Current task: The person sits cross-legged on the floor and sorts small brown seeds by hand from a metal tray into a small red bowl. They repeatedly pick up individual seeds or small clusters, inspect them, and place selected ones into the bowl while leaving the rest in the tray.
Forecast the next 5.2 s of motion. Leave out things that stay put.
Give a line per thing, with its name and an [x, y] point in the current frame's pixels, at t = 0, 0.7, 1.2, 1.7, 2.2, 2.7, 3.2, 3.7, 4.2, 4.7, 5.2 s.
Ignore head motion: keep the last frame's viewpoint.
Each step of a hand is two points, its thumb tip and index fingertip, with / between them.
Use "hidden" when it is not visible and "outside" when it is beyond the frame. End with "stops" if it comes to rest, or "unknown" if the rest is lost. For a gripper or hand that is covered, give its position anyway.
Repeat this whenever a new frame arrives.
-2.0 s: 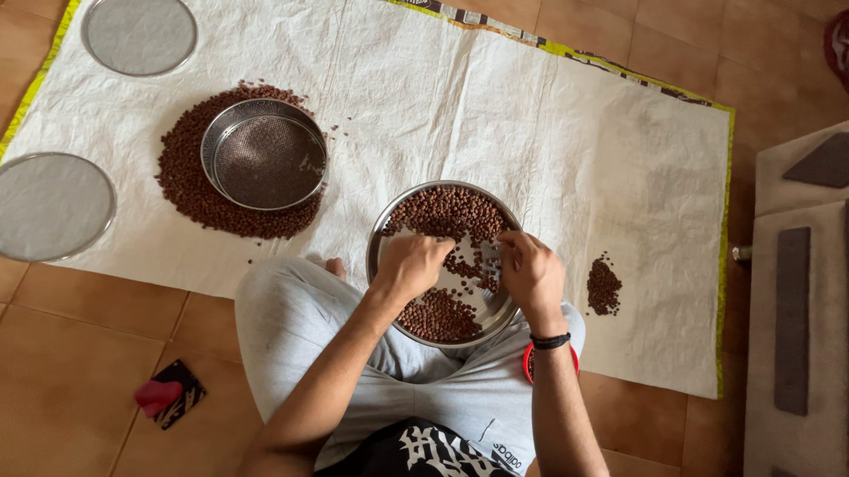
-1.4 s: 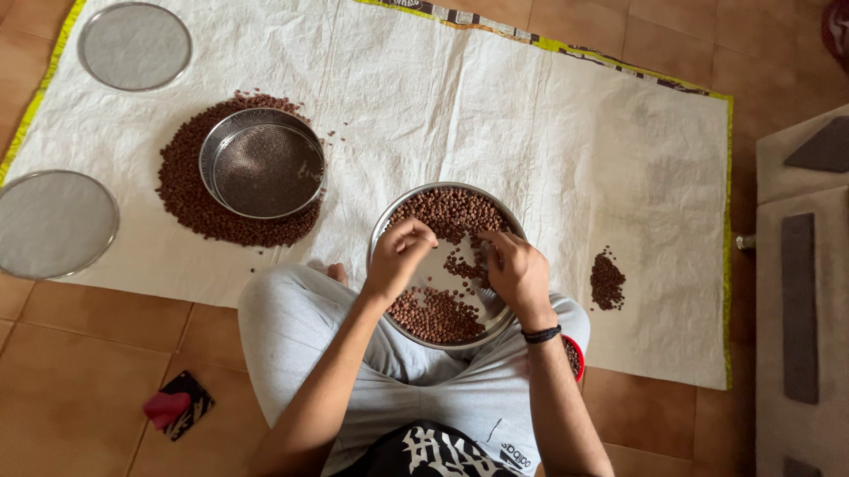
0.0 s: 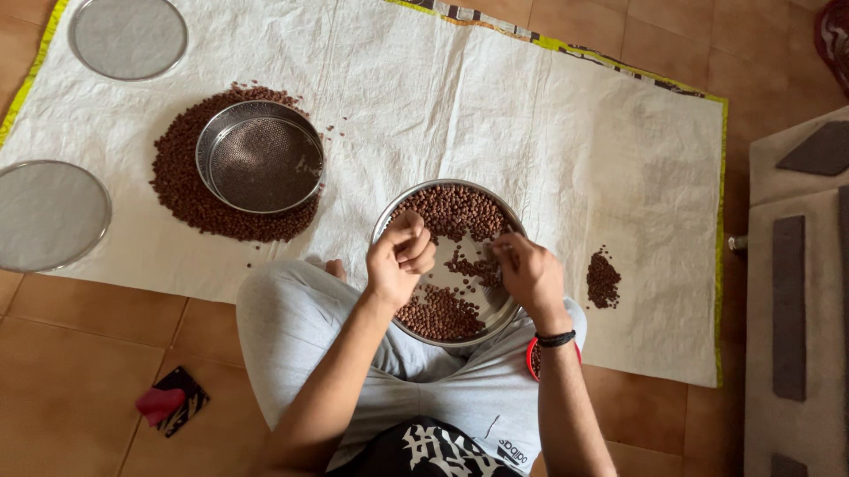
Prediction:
left hand: [411, 230]/[420, 240] [448, 233]/[447, 233] [438, 235]/[450, 230] [448, 244]/[446, 245] [429, 226]/[427, 237] [413, 234]/[419, 234] [413, 232]/[421, 227] [364, 228]/[374, 238] [420, 233]/[424, 224] [411, 235]/[419, 235] [412, 232]/[418, 231]
right hand: [498, 247]/[498, 244] [502, 248]/[492, 251] [485, 252]/[477, 241] [470, 246]/[467, 242] [459, 240]/[460, 240] [473, 251]/[473, 247] [450, 239]/[444, 230] [451, 242]/[445, 240] [444, 234]/[442, 232] [454, 233]/[451, 232] [446, 236]/[445, 230]

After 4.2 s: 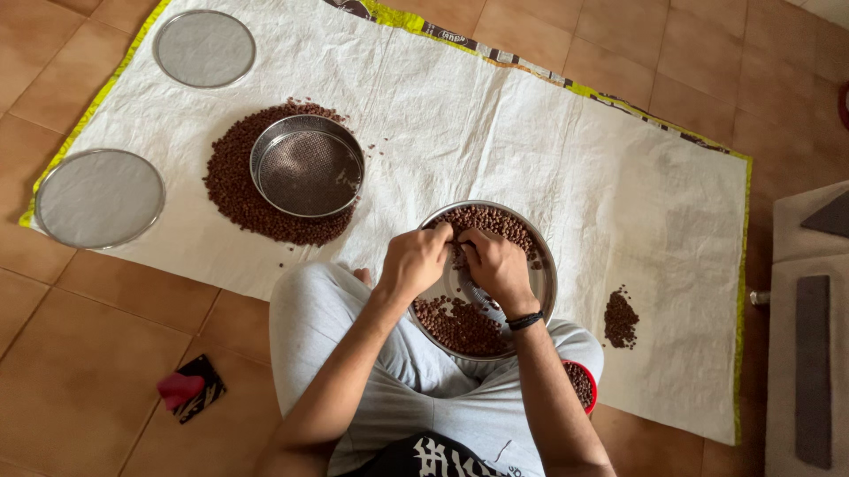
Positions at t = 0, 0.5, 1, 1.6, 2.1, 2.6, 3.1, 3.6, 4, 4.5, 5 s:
handful of small brown seeds: hidden hidden hidden hidden hidden hidden hidden hidden hidden [468, 385] [524, 425]
left hand: [444, 243]/[449, 235] [436, 245]/[443, 245] [436, 241]/[442, 241] [445, 232]/[444, 235] [447, 240]/[440, 241] [424, 239]/[432, 230] [420, 225]/[426, 244] [427, 241]/[433, 247] [429, 252]/[440, 244] [478, 363]/[479, 381] [524, 371]/[525, 397]
right hand: [469, 241]/[467, 240] [478, 242]/[475, 241] [471, 244]/[470, 239] [458, 242]/[458, 239] [461, 243]/[460, 245] [472, 245]/[468, 241] [473, 245]/[472, 243] [499, 257]/[487, 256] [511, 278]/[502, 274] [496, 363]/[480, 353] [546, 421]/[547, 405]

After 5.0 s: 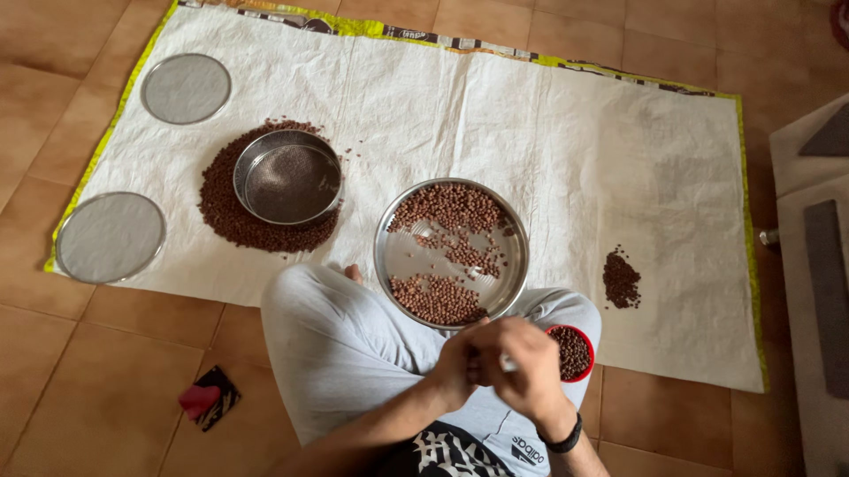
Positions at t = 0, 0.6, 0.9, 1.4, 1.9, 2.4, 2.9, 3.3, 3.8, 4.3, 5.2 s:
handful of small brown seeds: [478, 364] [530, 396] [532, 403] [578, 346] hidden hidden hidden hidden hidden hidden hidden
left hand: [483, 321]/[486, 344] [568, 388]/[556, 390] [571, 400]/[557, 398] [534, 406]/[522, 407] [520, 391]/[503, 399] [451, 267]/[451, 255] [439, 254]/[450, 249] [432, 256]/[447, 249] [426, 260]/[443, 246] [439, 260]/[439, 245] [429, 250]/[438, 245]
right hand: [488, 352]/[480, 334] [548, 357]/[528, 352] [542, 367]/[524, 357] [606, 333]/[582, 339] [643, 329]/[611, 329] [535, 289]/[532, 276] [528, 275]/[521, 261] [488, 276]/[485, 270] [474, 271]/[471, 269] [486, 250]/[482, 244] [492, 257]/[491, 253]

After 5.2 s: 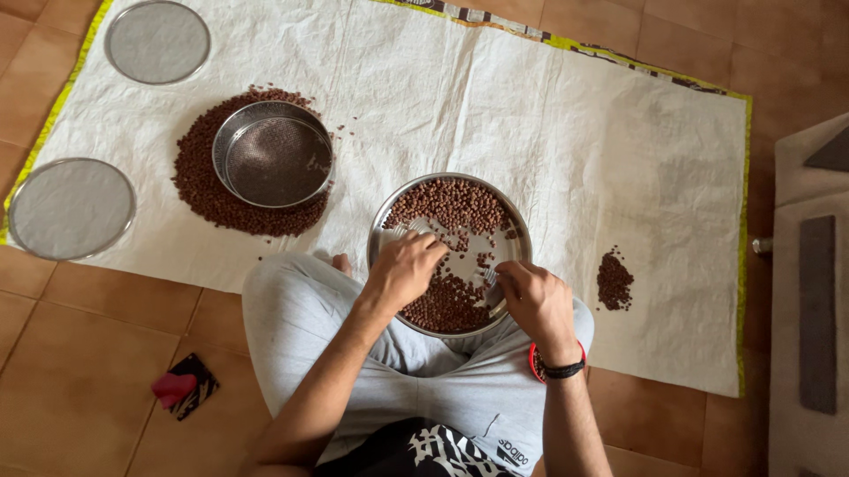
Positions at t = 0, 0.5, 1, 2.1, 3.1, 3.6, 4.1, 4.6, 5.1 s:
left hand: [430, 251]/[441, 245] [428, 251]/[427, 240] [400, 233]/[405, 245] [419, 227]/[416, 230] [420, 230]/[436, 226] [432, 243]/[432, 251] [466, 301]/[473, 306] [419, 232]/[420, 221] [423, 221]/[419, 232]
right hand: [501, 274]/[501, 270] [495, 267]/[497, 265] [541, 262]/[531, 263] [476, 251]/[483, 249] [505, 236]/[495, 239] [491, 251]/[483, 245] [456, 339]/[441, 315] [493, 261]/[490, 241] [483, 226]/[486, 226]

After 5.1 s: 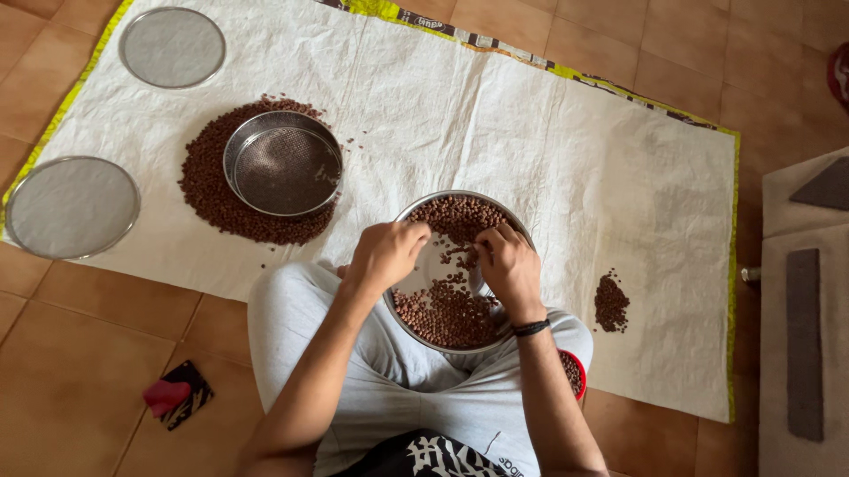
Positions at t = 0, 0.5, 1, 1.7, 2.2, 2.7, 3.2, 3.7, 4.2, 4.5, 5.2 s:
left hand: [421, 236]/[417, 246] [422, 229]/[429, 232] [424, 232]/[436, 227] [436, 217]/[439, 226] [438, 231]/[441, 235] [446, 235]/[444, 243] [437, 227]/[441, 229] [438, 241]/[440, 232] [421, 220]/[424, 228] [423, 232]/[432, 237] [432, 224]/[434, 226]
right hand: [480, 242]/[483, 242] [475, 245]/[479, 241] [470, 245]/[471, 242] [507, 228]/[496, 231] [467, 242]/[467, 240] [464, 244]/[467, 241] [468, 247]/[470, 244] [477, 247]/[474, 239] [475, 248]/[476, 245] [503, 239]/[493, 237] [464, 239]/[462, 237]

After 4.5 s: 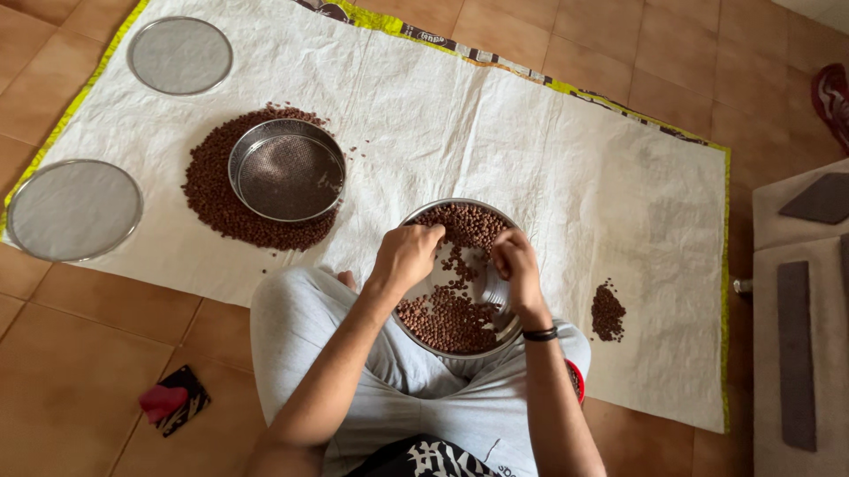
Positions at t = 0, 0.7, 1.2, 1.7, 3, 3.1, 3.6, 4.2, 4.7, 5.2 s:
left hand: [425, 241]/[434, 246] [435, 232]/[437, 234] [419, 239]/[431, 239] [437, 249]/[435, 248] [406, 256]/[406, 255] [409, 258]/[415, 257] [302, 246]/[311, 255] [374, 262]/[379, 272] [347, 249]/[358, 263] [355, 286]/[367, 297]
right hand: [504, 248]/[494, 246] [466, 247]/[464, 245] [453, 250]/[456, 250] [454, 256]/[454, 255] [475, 277]/[470, 259] [467, 282]/[458, 261] [449, 272]/[438, 253] [417, 267]/[413, 268] [425, 259]/[420, 260] [418, 258]/[417, 260]

